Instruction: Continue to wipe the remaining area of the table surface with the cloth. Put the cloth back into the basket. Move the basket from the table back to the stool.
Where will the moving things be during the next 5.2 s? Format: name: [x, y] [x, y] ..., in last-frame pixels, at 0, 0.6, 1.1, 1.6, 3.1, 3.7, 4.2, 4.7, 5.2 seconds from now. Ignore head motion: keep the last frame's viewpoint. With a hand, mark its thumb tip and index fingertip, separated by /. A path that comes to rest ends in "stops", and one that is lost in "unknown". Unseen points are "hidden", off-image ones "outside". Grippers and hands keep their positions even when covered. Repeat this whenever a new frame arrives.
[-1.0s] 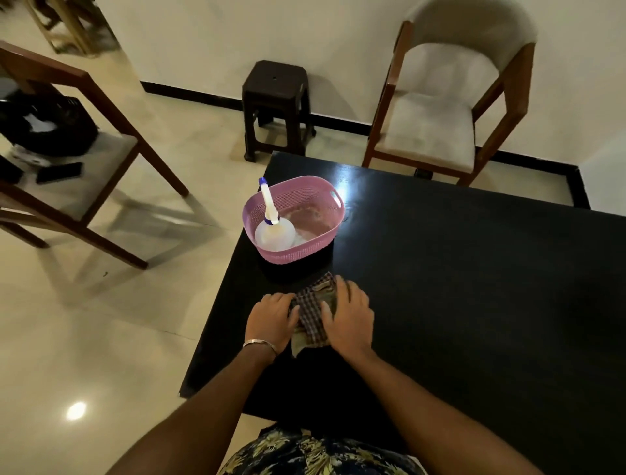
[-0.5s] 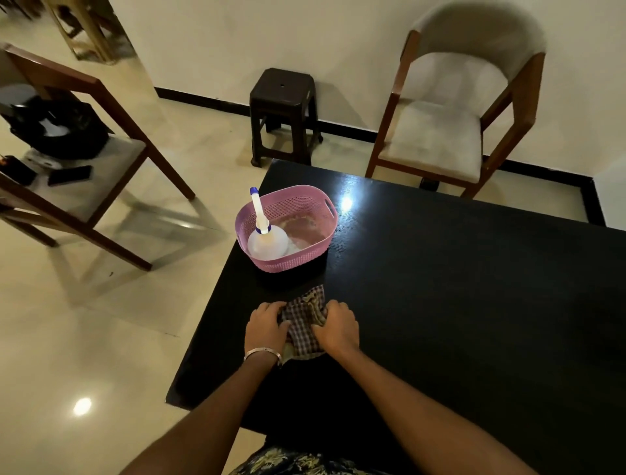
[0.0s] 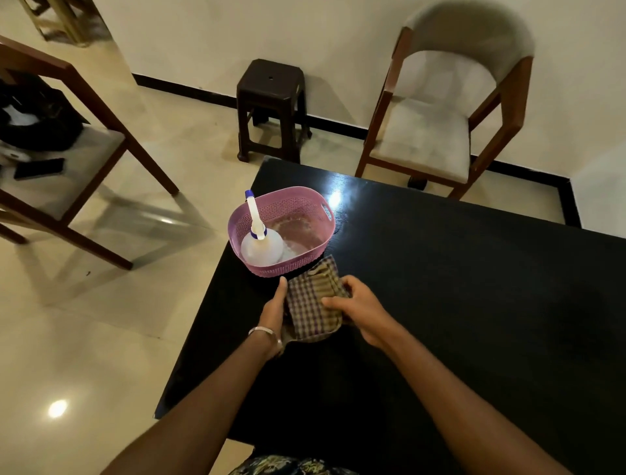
checkered cloth: [313, 302] [324, 214] [303, 215] [301, 226] [300, 233] [290, 232] [220, 223] [137, 208] [141, 154]
pink plastic basket: [282, 231] [282, 231] [282, 231] [282, 231] [283, 231] [272, 228] [212, 216] [140, 202] [143, 154]
left hand: [288, 277]/[307, 294] [311, 215]/[312, 206] [296, 214]/[290, 210] [299, 222]/[290, 221] [250, 258]/[249, 262] [237, 253]/[232, 251] [158, 237]/[162, 234] [74, 208]/[79, 211] [86, 154]/[88, 157]
right hand: [322, 303]/[328, 292] [342, 206]/[346, 197] [324, 220]/[318, 220] [305, 229]/[298, 235] [327, 234]/[326, 234] [315, 237]/[310, 232] [245, 235]/[240, 229] [161, 221]/[153, 218] [157, 160]/[158, 159]

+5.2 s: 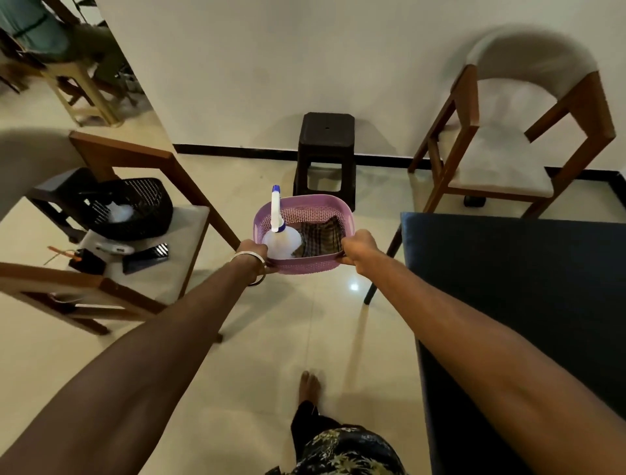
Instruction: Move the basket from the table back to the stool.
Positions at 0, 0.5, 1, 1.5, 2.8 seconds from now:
checkered cloth: [320, 238] [311, 166] [311, 119] [328, 96] [333, 114]
pink plastic basket: [304, 234] [298, 163] [302, 114] [320, 93] [326, 115]
left hand: [268, 248]/[265, 249] [269, 175]/[268, 177] [275, 122]/[277, 126] [297, 97]/[299, 102] [312, 117]/[310, 120]
right hand: [341, 242]/[342, 240] [328, 172]/[329, 172] [326, 123]/[325, 125] [339, 101]/[338, 102] [338, 118]/[341, 118]

